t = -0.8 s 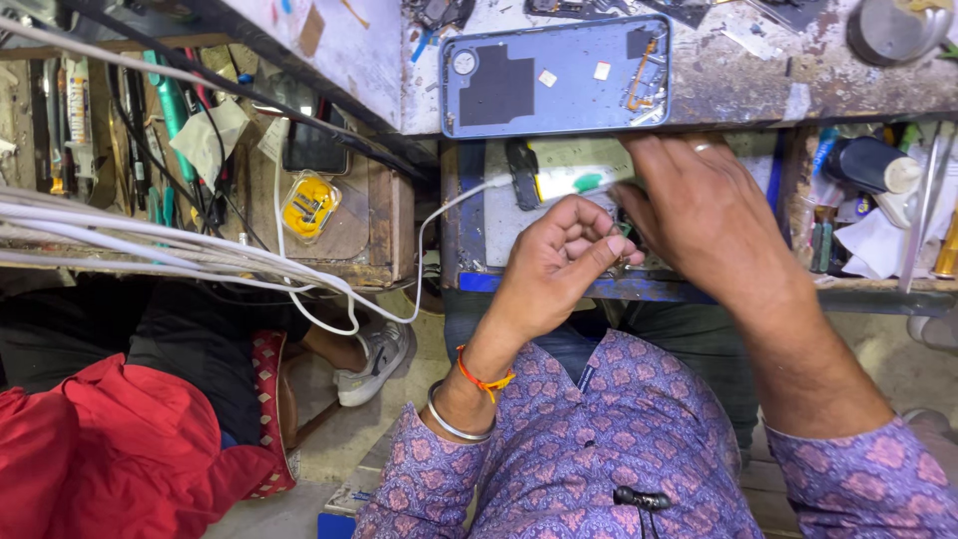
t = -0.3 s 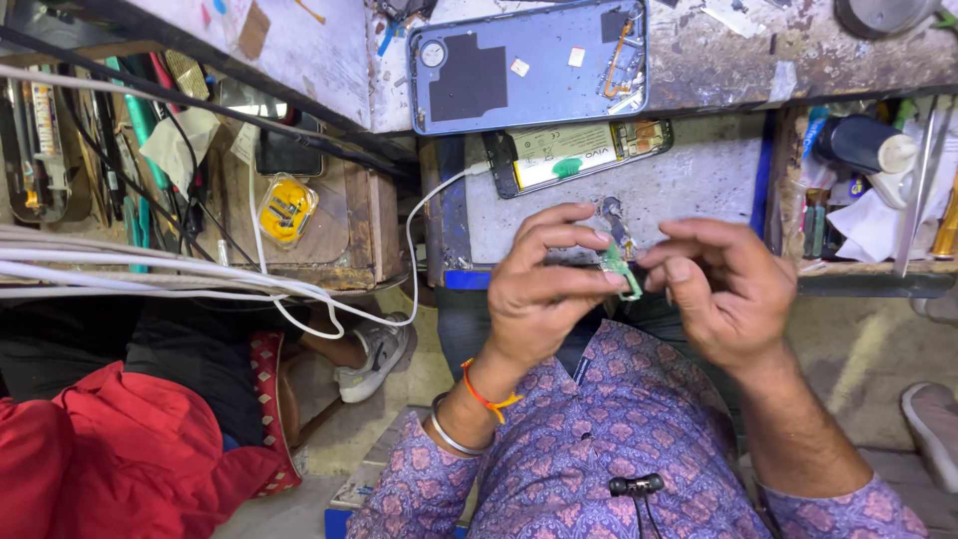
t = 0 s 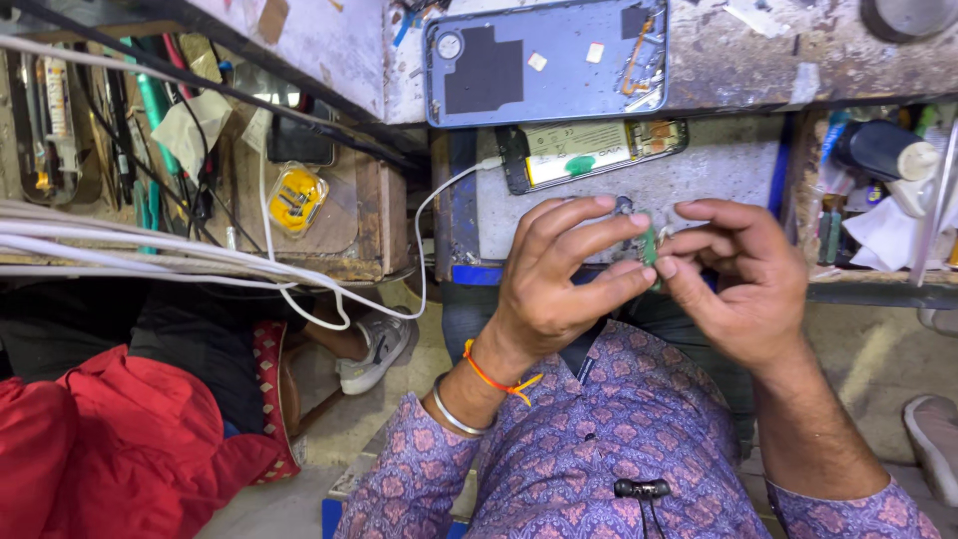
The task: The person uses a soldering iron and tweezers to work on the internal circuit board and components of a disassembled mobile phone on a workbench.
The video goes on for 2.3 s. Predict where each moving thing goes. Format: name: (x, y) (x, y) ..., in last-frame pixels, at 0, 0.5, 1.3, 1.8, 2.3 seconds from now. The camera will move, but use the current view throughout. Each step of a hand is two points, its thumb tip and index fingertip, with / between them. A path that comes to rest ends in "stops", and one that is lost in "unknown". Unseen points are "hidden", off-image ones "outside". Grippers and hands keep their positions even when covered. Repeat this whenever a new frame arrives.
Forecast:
small green circuit board: (650, 247) (630, 220) (627, 212) (631, 210) (625, 223)
left hand: (640, 279)/(646, 271) (573, 225)/(594, 199) (644, 254)/(610, 165) (642, 254)/(620, 179) (631, 257)/(624, 184)
right hand: (667, 260)/(690, 208) (651, 240)/(680, 195) (663, 222)/(690, 196) (672, 222)/(695, 196) (683, 256)/(689, 219)

